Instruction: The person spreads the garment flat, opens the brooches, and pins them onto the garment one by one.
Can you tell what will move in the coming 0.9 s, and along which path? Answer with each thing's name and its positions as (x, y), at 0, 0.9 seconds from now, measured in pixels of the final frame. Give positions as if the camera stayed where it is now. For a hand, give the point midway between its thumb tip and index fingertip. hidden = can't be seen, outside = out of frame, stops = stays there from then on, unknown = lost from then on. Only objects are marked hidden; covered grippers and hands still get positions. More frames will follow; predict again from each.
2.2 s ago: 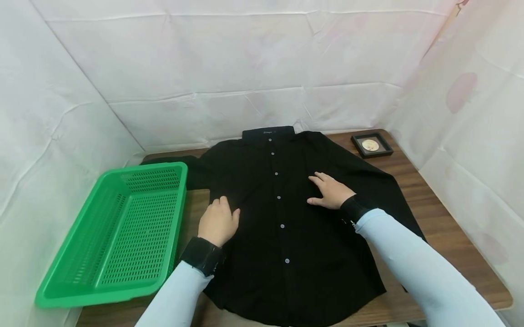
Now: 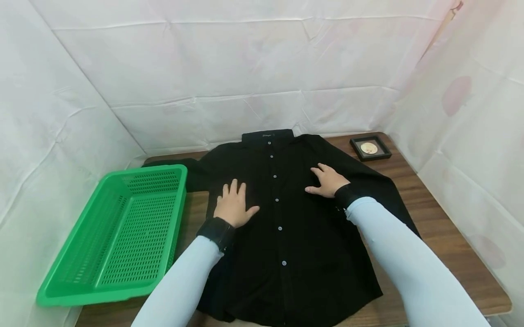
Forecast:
left hand: (248, 196) (259, 203)
right hand: (309, 178) (346, 154)

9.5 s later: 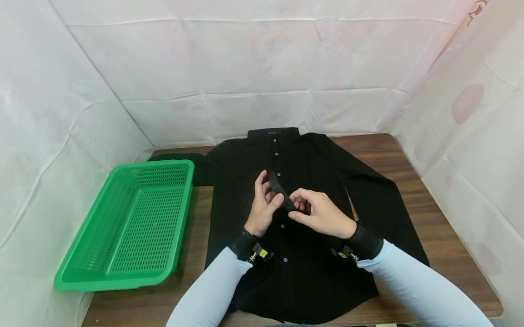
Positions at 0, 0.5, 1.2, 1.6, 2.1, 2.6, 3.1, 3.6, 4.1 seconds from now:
left hand: (272, 182) (270, 186) (270, 192) (270, 192) (281, 201) (277, 200) stops
right hand: (289, 211) (291, 215) (289, 218) (290, 218) (292, 215) (298, 211) (300, 213) (301, 209) (304, 190)

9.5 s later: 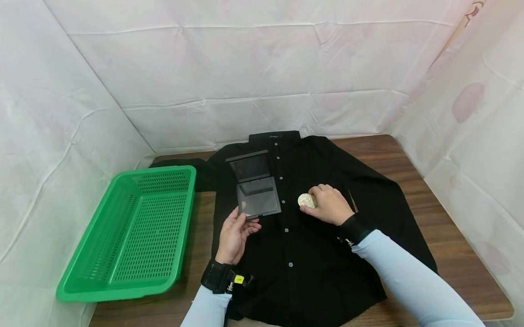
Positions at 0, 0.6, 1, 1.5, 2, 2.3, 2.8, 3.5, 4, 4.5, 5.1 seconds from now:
black square display case: (256, 188) (256, 187) (256, 188) (256, 190) (270, 200) (277, 207) (285, 215) (286, 215) (285, 217) (280, 217) (278, 211)
left hand: (244, 208) (243, 208) (242, 207) (242, 209) (253, 215) (260, 220) (265, 224) (267, 223) (266, 222) (265, 221) (262, 219)
right hand: (305, 202) (304, 208) (304, 211) (306, 206) (316, 185) (324, 175) (315, 181) (314, 187) (310, 195) (300, 208) (288, 226)

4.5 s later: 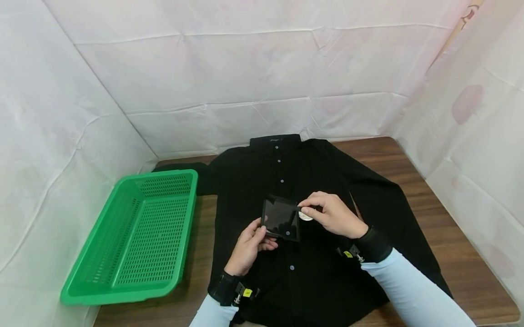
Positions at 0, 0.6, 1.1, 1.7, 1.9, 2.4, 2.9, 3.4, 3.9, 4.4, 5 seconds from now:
black square display case: (281, 219) (279, 213) (277, 213) (277, 210) (278, 209) (280, 208) (279, 201) (283, 201) (282, 200) (293, 192) (317, 168)
left hand: (266, 223) (263, 221) (264, 223) (264, 220) (265, 219) (268, 218) (266, 211) (270, 211) (270, 210) (265, 215) (273, 224)
right hand: (301, 210) (289, 228) (285, 229) (295, 210) (295, 210) (297, 209) (296, 203) (282, 218) (282, 219) (293, 210) (318, 187)

